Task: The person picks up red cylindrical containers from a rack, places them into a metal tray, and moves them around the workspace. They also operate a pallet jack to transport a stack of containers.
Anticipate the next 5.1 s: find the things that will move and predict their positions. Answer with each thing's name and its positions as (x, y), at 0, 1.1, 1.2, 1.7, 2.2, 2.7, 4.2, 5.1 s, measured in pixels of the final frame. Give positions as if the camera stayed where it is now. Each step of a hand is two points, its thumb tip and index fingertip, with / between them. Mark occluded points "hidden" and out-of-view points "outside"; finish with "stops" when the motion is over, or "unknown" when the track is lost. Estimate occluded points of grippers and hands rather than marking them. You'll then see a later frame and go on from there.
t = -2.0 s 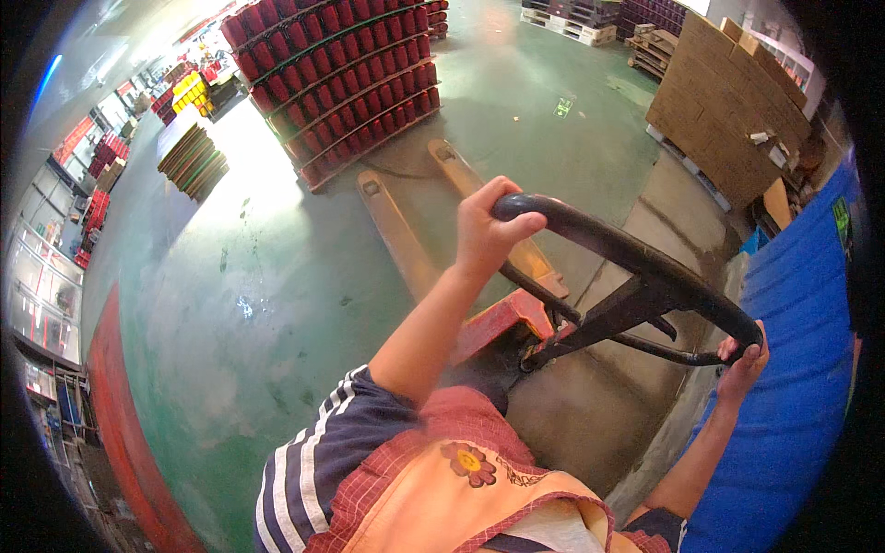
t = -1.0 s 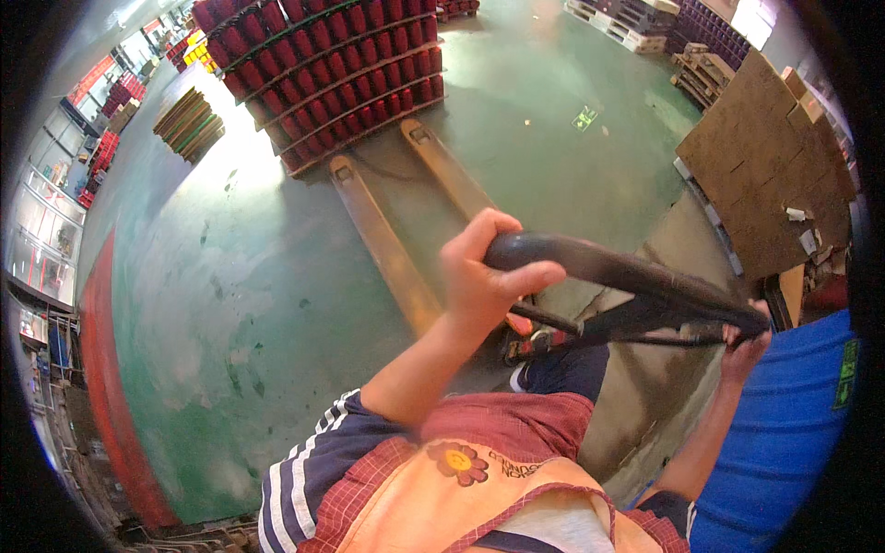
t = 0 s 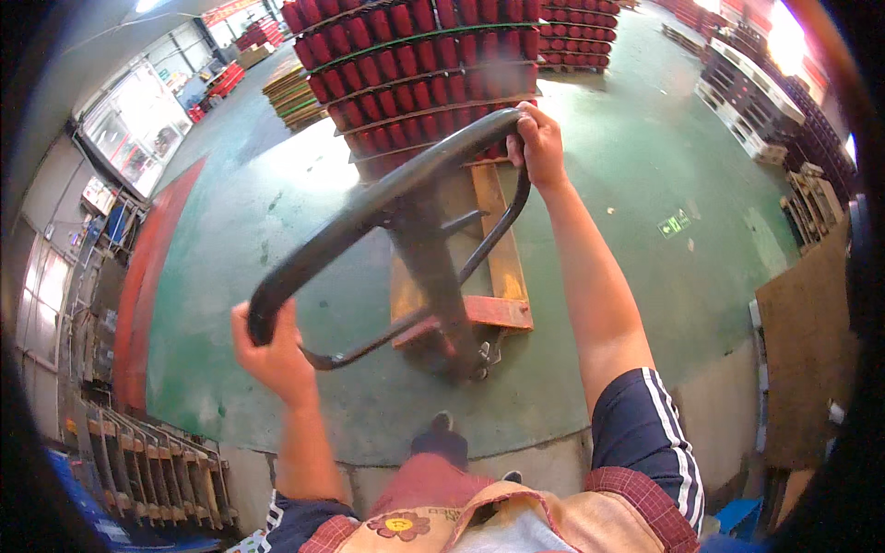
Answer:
orange pallet jack with black handle: (454, 301) (468, 233) (471, 227) (448, 245) (443, 252) (445, 241) (443, 247) (450, 245)
tiered pallet stack of red bottles: (422, 72) (422, 72) (422, 72) (422, 72) (417, 103) (419, 107) (421, 53) (426, 97)
left hand: (280, 298)/(267, 307) (400, 465)/(391, 455) (425, 481)/(418, 468) (422, 469)/(409, 463) (417, 484)/(406, 474) (423, 498)/(415, 488) (384, 414)/(361, 397) (428, 489)/(415, 476)
right hand: (514, 115)/(510, 127) (550, 446)/(552, 426) (548, 458)/(547, 445) (554, 452)/(550, 437) (518, 479)/(524, 462) (517, 496)/(521, 483) (514, 403)/(527, 381) (533, 475)/(538, 464)

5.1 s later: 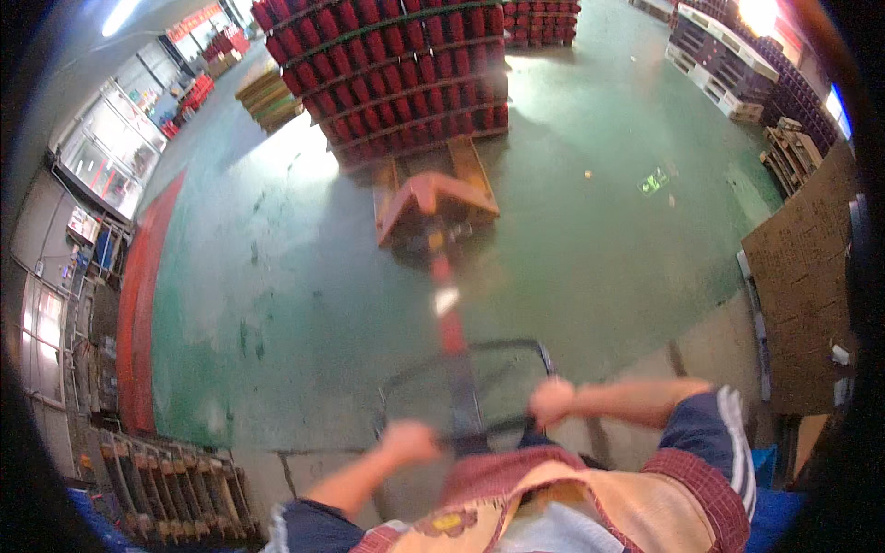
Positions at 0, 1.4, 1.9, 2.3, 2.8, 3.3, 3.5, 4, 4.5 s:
orange pallet jack with black handle: (434, 210) (386, 129) (355, 86) (360, 69) (380, 62) (446, 54) (449, 54) (432, 44) (429, 43)
tiered pallet stack of red bottles: (398, 76) (377, 26) (357, 20) (360, 13) (377, 9) outside outside outside outside
left hand: (441, 452)/(427, 441) (276, 118)/(282, 120) (298, 76)/(303, 87) (298, 61)/(312, 70) (317, 46)/(330, 53) (318, 46)/(330, 58) (320, 44)/(331, 55) (311, 49)/(320, 59) (311, 46)/(317, 55)
right hand: (542, 425)/(546, 415) (457, 65)/(470, 58) (467, 50)/(482, 51) (438, 64)/(466, 57) (439, 37)/(460, 31) (449, 14)/(461, 11) (446, 14)/(455, 10) (431, 8)/(439, 6) (423, 7)/(430, 5)

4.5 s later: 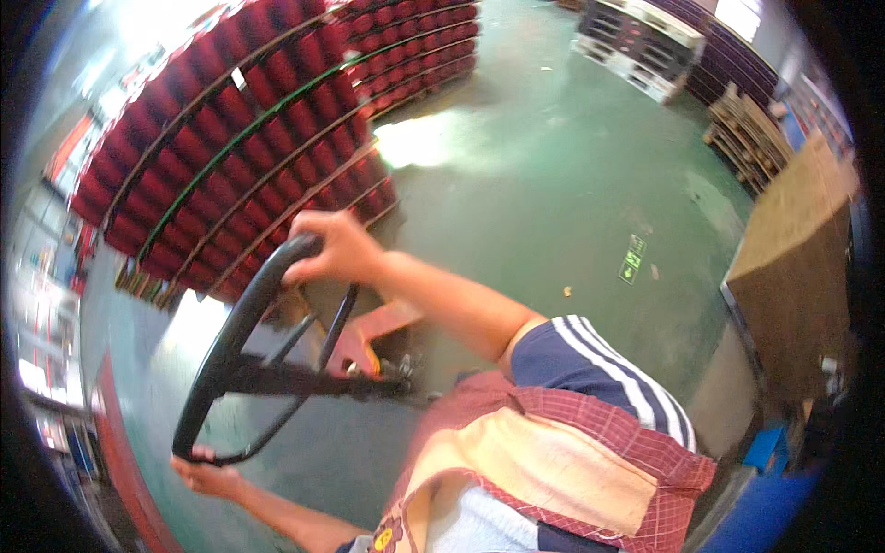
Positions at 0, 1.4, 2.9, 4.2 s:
orange pallet jack with black handle: (346, 353) (270, 333) (249, 355) (403, 342)
tiered pallet stack of red bottles: (242, 159) (184, 184) (239, 182) (239, 182)
left hand: (168, 458)/(184, 446) (174, 443)/(191, 434) (176, 445)/(194, 434) (213, 480)/(213, 464)
right hand: (288, 279)/(299, 249) (317, 248)/(320, 223) (329, 255)/(341, 224) (481, 313)/(482, 314)

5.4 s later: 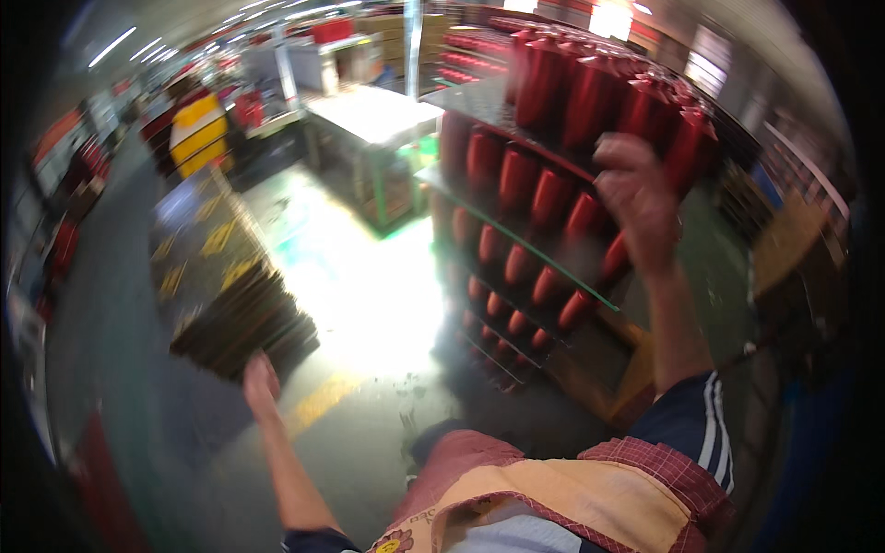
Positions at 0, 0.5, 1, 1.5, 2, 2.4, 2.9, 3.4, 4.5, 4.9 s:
red metal bottle: hidden (531, 87) (421, 67) (362, 64) (422, 94) (453, 120) (462, 120) (387, 109) (367, 67) (370, 59)
red metal bottle: hidden (597, 111) (523, 100) (479, 97) (451, 97) (478, 114) (480, 112) (429, 139) (378, 70) (377, 52)
left hand: (264, 375)/(270, 370) (572, 93)/(586, 63) unknown
right hand: (602, 187)/(599, 160) (605, 88)/(610, 66) unknown

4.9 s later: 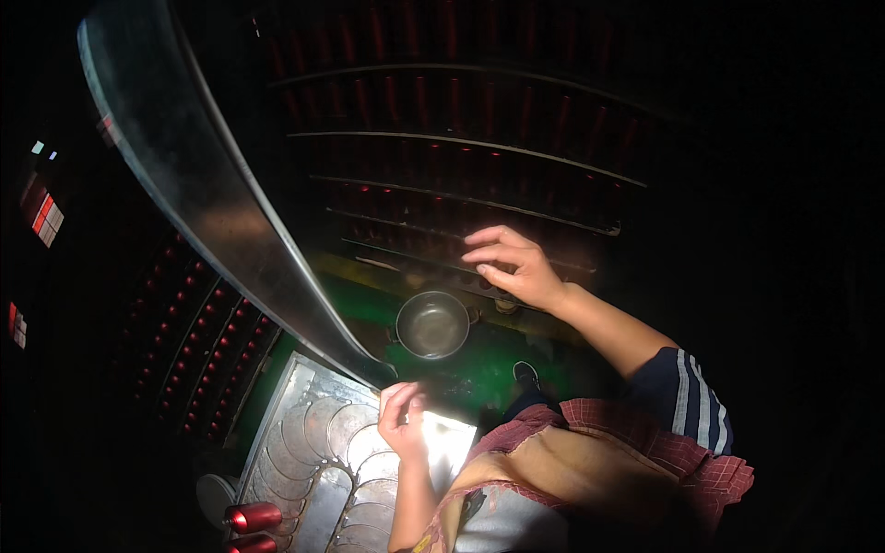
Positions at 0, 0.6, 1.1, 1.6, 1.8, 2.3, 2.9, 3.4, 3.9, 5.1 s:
red metal bottle: hidden (569, 37) (492, 74) (372, 258) (372, 258) (445, 336) (254, 510) (237, 550) (237, 550) hidden
red metal bottle: hidden (600, 53) (603, 91) (431, 172) (430, 175) (491, 229) (448, 401) (232, 510) (247, 510) (247, 510)
left hand: (412, 399)/(411, 388) (578, 28)/(576, 10) (459, 60)/(446, 49) (370, 264)/(389, 260) (373, 263)/(390, 256) (396, 329)/(408, 319) (243, 502)/(226, 504) outside (395, 425)/(397, 417) (474, 33)/(463, 13)
right hand: (487, 274)/(472, 264) (587, 34)/(586, 19) (633, 67)/(625, 54) (441, 195)/(425, 205) (438, 200)/(422, 213) (479, 246)/(466, 249) (453, 332)/(434, 332) (256, 503)/(237, 501) (443, 320)/(426, 320) (580, 35)/(579, 18)

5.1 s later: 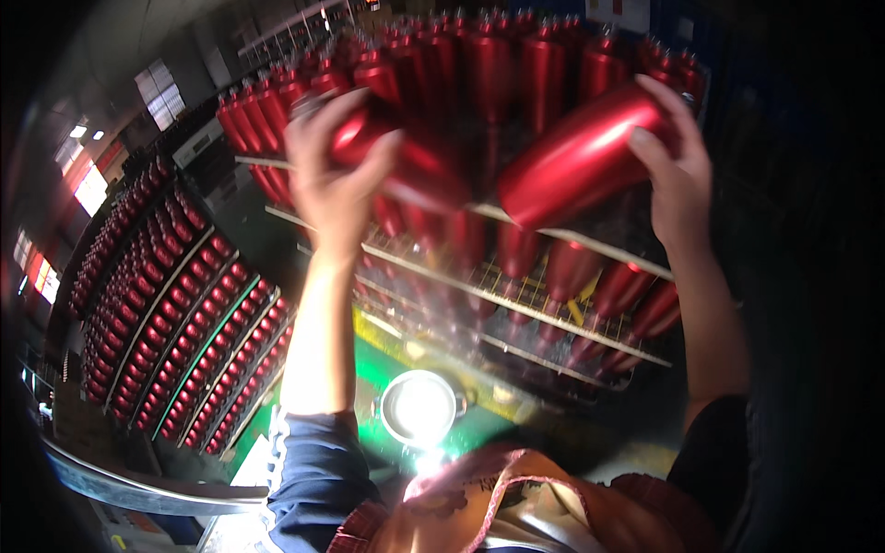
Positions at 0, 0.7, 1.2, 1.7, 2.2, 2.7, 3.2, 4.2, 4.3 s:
red metal bottle: (387, 155) (344, 372) (375, 476) outside (205, 552) outside outside hidden hidden
red metal bottle: (588, 155) (385, 333) (440, 392) (428, 515) (222, 549) outside outside hidden hidden
left hand: (391, 142)/(361, 105) (347, 371)/(367, 367) (342, 466)/(365, 454) outside (214, 546)/(201, 542) outside (333, 517)/(331, 511) (516, 46)/(512, 25) (517, 51)/(509, 26)
right hand: (626, 136)/(631, 85) (402, 324)/(380, 336) (442, 376)/(412, 392) (430, 471)/(418, 468) (232, 531)/(215, 518) outside/(218, 549) (453, 479)/(427, 463) (658, 82)/(661, 56) (666, 89)/(670, 60)

